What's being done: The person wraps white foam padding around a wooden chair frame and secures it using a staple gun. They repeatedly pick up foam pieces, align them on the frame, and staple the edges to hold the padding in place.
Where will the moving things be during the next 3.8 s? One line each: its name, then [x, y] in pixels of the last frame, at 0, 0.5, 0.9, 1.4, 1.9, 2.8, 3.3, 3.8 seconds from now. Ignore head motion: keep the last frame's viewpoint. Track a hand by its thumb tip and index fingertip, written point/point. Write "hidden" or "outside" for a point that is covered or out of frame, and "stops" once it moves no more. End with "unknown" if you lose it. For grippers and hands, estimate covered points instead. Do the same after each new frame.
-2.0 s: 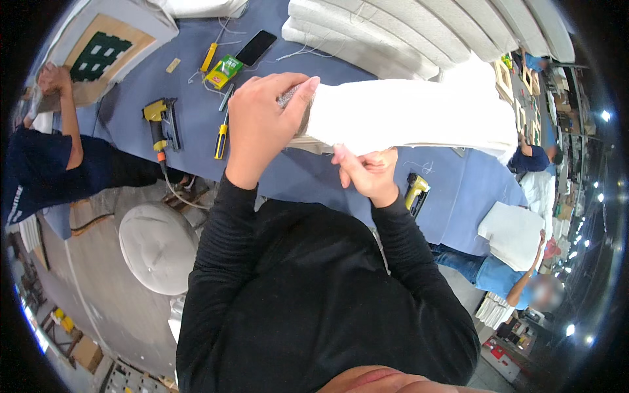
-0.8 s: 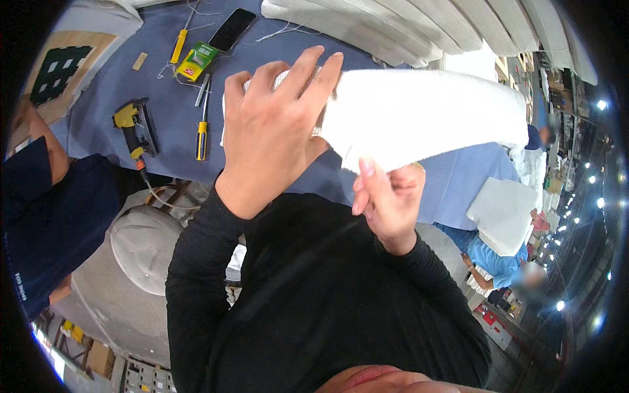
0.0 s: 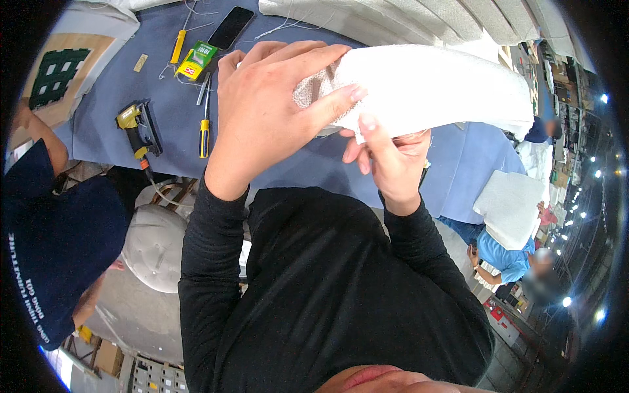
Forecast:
white fabric-covered wooden chair seat: [398, 93] [399, 89] [403, 95] [410, 104] [412, 112] [406, 107] [402, 100] [416, 99]
yellow pneumatic staple gun: [425, 171] [425, 171] [425, 171] [425, 171] [425, 171] [423, 173] [394, 172] [374, 169]
left hand: [342, 89]/[339, 54] [340, 96]/[337, 56] [343, 107]/[341, 63] [349, 127]/[349, 71] [374, 141]/[364, 79] [377, 98]/[346, 43] [357, 89]/[337, 38] [346, 92]/[336, 40]
right hand: [363, 119]/[352, 115] [362, 124]/[348, 118] [360, 134]/[346, 122] [359, 145]/[346, 137] [360, 142]/[350, 141] [412, 174]/[420, 169] [356, 182]/[373, 160] [337, 178]/[365, 145]

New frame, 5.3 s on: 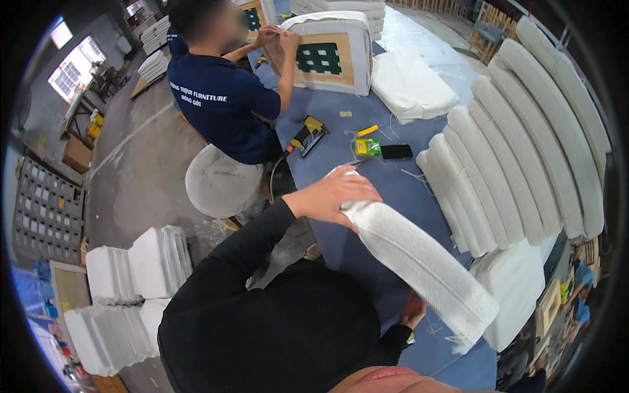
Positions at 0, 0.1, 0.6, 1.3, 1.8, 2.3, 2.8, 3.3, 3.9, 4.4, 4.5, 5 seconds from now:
white fabric-covered wooden chair seat: [413, 260] [415, 266] [403, 224] [409, 197] [380, 199] [399, 215] [389, 197] [400, 178] [418, 169] [368, 174] [372, 172] [400, 155]
yellow pneumatic staple gun: [410, 335] [409, 334] [396, 336] stops
left hand: [356, 234]/[380, 202] [359, 240]/[386, 213] [335, 199]/[339, 160] [221, 219]/[253, 185] outside unknown
right hand: [426, 299]/[427, 290] [426, 301]/[424, 291] [470, 315]/[474, 306] [481, 240]/[523, 228] [458, 237]/[508, 207] [484, 273]/[518, 259] [493, 294]/[515, 268] [479, 241]/[496, 210] [470, 187]/[485, 169] [499, 215]/[507, 197] [504, 220]/[512, 203] [461, 164]/[468, 152]

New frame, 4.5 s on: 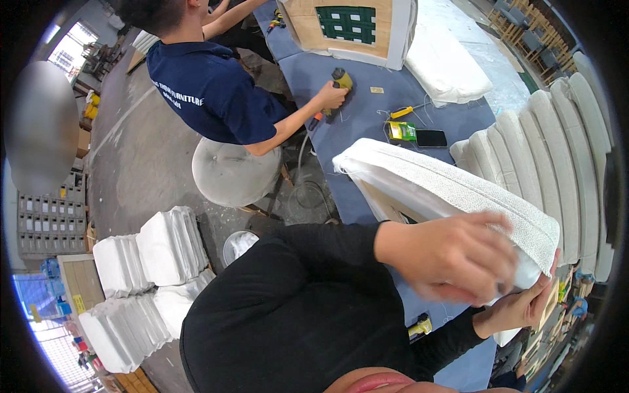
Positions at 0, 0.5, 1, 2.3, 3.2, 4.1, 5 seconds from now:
white fabric-covered wooden chair seat: [442, 206] [490, 213] [448, 197] [454, 206] [541, 247] [495, 344] [478, 341]
left hand: [477, 302]/[480, 290] [508, 226]/[528, 216] [373, 366]/[361, 363] [527, 271]/[546, 263] [520, 244]/[537, 252] [508, 355]/[508, 356] [438, 373]/[511, 326]
right hand: [547, 278]/[555, 260] [536, 231]/[544, 218] [524, 212]/[530, 200] [561, 280]/[565, 273] [540, 275]/[541, 268] [484, 366]/[493, 328] [426, 370]/[462, 368]

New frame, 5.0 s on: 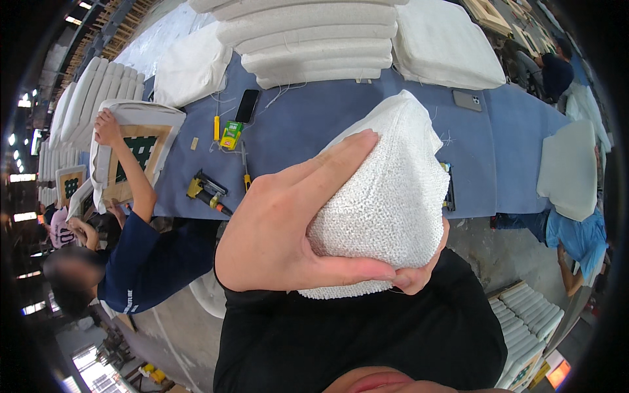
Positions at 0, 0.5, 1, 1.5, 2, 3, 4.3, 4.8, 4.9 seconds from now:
white fabric-covered wooden chair seat: [374, 196] [348, 163] [349, 131] [360, 108] [338, 107] [353, 112] [224, 214] [347, 204] [351, 201]
yellow pneumatic staple gun: [448, 187] [448, 187] [448, 187] [448, 187] [434, 176] [470, 118] [437, 171] stops
left hand: [372, 277]/[372, 134] [344, 221]/[339, 96] [357, 180]/[328, 69] [367, 131]/[342, 52] [369, 74]/[332, 27] [395, 49]/[372, 9] [254, 154]/[199, 91] [226, 235]/[238, 219] [226, 236]/[231, 218]
right hand: [381, 273]/[411, 228] [358, 223]/[334, 192] [356, 193]/[341, 177] [371, 174]/[357, 165] [429, 194]/[438, 168] [441, 117]/[427, 102] [425, 135]/[420, 126] [435, 76]/[422, 70] [449, 94]/[441, 86]

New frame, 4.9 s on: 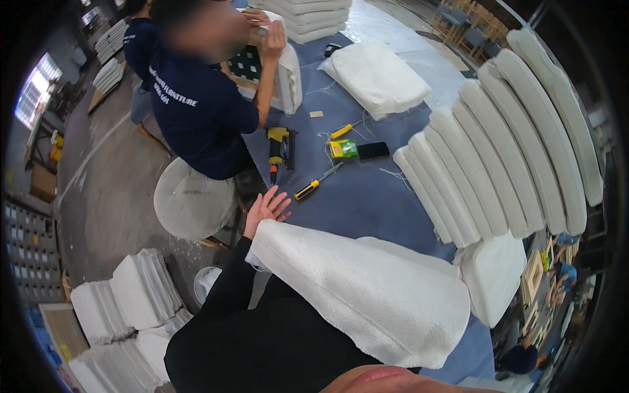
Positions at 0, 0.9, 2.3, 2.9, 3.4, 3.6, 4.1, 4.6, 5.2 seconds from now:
white fabric-covered wooden chair seat: [366, 290] [428, 272] [462, 288] [452, 279] [380, 276] [385, 262] [409, 254] [408, 254] [382, 257]
wad of white padding: hidden hidden [494, 354] [310, 363] [450, 269] [398, 197] hidden hidden hidden
left hand: [264, 196]/[282, 191] [421, 254]/[425, 172] [447, 296]/[489, 258] [447, 279]/[482, 235] [444, 278]/[450, 255] [389, 211]/[390, 201] [220, 285]/[224, 287] [299, 238]/[298, 235] [244, 351]/[241, 352]
right hand: [472, 301]/[472, 292] [407, 298]/[422, 288] [489, 354]/[507, 341] [363, 345]/[363, 341] [450, 278]/[467, 244] [448, 258]/[496, 215] [506, 236]/[523, 213] [502, 229]/[521, 217] [452, 209]/[482, 186]

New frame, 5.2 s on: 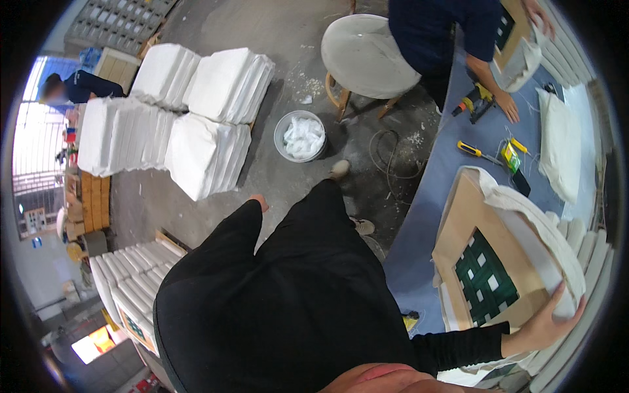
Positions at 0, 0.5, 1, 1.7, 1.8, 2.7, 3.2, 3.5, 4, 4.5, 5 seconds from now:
white fabric-covered wooden chair seat: [501, 260] [474, 284] [421, 242] [425, 255] [436, 269] [497, 353] [526, 351] [544, 330] [552, 319] [529, 354] [520, 354]
left hand: [269, 206]/[265, 204] [309, 174]/[305, 153] [317, 155]/[321, 151] [308, 161]/[313, 152] [297, 165]/[301, 158] [477, 293]/[488, 299] [539, 318]/[548, 343] [547, 311]/[558, 331] [551, 294]/[554, 313] [528, 343]/[526, 358] [527, 350]/[515, 375]
right hand: [569, 283]/[585, 292] [516, 296]/[525, 303] [412, 230]/[423, 241] [412, 229]/[423, 237] [426, 237]/[437, 243] outside [504, 383]/[525, 380] [531, 357]/[545, 356] [540, 337]/[541, 336] [512, 386]/[512, 351] [493, 371]/[496, 356]

